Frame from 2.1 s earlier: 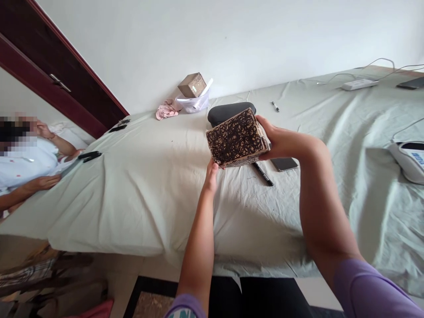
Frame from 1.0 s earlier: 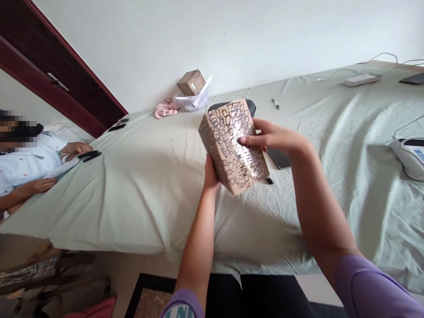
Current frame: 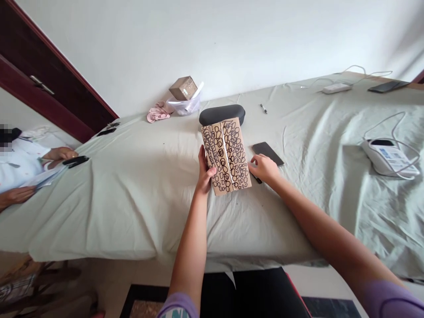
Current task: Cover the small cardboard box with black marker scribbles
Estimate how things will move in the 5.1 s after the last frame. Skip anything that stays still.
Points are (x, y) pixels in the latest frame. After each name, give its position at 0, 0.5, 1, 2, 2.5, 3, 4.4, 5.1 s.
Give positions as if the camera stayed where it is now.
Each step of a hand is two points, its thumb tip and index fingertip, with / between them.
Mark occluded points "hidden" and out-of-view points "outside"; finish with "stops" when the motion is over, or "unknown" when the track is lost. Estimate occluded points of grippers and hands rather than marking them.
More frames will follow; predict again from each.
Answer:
black marker: (256, 177) (250, 167) (255, 178) (251, 170) (250, 166) (250, 164) (244, 140) (253, 133)
left hand: (214, 168)/(205, 145) (214, 168)/(204, 145) (194, 161)/(211, 152) (206, 160)/(209, 151) (207, 163)/(203, 150) (206, 163)/(203, 151) (215, 167)/(205, 149) (216, 167)/(207, 151)
right hand: (246, 163)/(251, 163) (244, 168)/(248, 167) (245, 158)/(239, 158) (243, 162)/(240, 144) (250, 169)/(251, 168) (247, 164)/(249, 168) (226, 132)/(223, 135) (238, 123)/(238, 131)

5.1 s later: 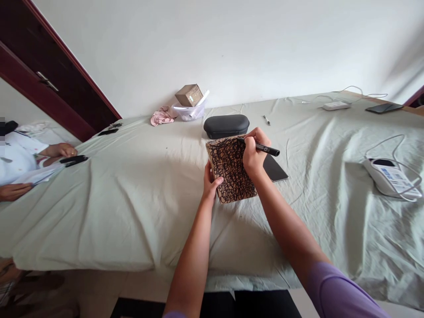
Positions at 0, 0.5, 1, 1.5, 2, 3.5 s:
small scribbled cardboard box: (232, 170) (235, 168) (229, 165) (220, 160) stops
black marker: (263, 148) (272, 143) (276, 169) (259, 186) (261, 174) (260, 174)
left hand: (221, 177)/(212, 160) (222, 179)/(212, 159) (220, 176)/(209, 158) (211, 173)/(202, 158) (213, 174)/(204, 158) (214, 174)/(204, 158)
right hand: (247, 136)/(248, 144) (263, 126)/(259, 132) (279, 164)/(274, 161) (255, 184)/(250, 178) (251, 187)/(255, 176) (260, 182)/(262, 172)

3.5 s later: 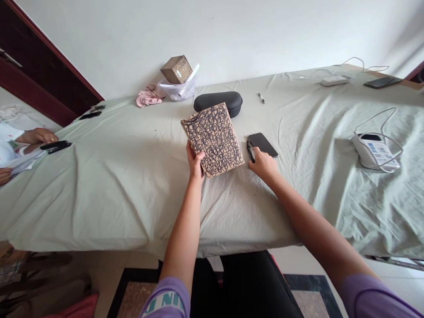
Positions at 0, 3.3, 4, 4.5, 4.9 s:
small scribbled cardboard box: (213, 140) (214, 143) (204, 138) stops
left hand: (203, 153)/(193, 137) (203, 151)/(192, 139) (193, 149)/(202, 142) (194, 143)/(208, 140) (195, 153)/(201, 144)
right hand: (251, 161)/(253, 151) (258, 132)/(255, 129) unknown

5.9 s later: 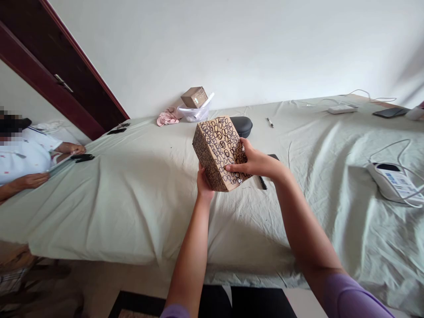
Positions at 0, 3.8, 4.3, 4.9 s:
right hand: (226, 171)/(233, 138) (228, 166)/(239, 133) (232, 148)/(233, 138) (243, 171)/(234, 130)

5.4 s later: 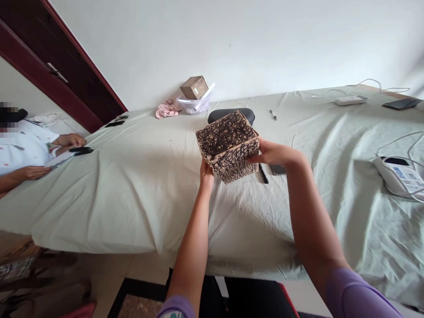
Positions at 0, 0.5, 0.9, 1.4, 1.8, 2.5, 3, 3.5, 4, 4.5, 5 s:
small scribbled cardboard box: (228, 146) (231, 149) (241, 162) (237, 163) (237, 163) (233, 166) (247, 165) (244, 162) (246, 176) (244, 197) (244, 195)
left hand: (213, 157)/(213, 150) (219, 177)/(196, 148) (219, 176)/(202, 149) (216, 171)/(205, 161) (217, 168)/(204, 156) (209, 165)/(200, 151) (227, 172)/(227, 159) (225, 172)/(226, 160) (226, 187)/(227, 174) (213, 206)/(221, 199) (217, 216)/(222, 200)
right hand: (247, 164)/(235, 127) (245, 164)/(234, 139) (244, 162)/(241, 130) (241, 170)/(236, 124) (242, 169)/(238, 123) (244, 183)/(249, 145) (253, 184)/(266, 153) (255, 183)/(261, 157) (258, 200)/(260, 175) (273, 228)/(264, 193) (271, 226)/(262, 192)

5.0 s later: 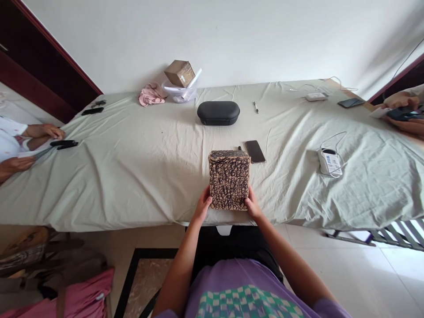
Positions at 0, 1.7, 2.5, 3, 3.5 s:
black marker: hidden hidden (245, 173) (249, 190) (250, 180)
left hand: (211, 196)/(213, 184) (219, 207)/(208, 185) stops

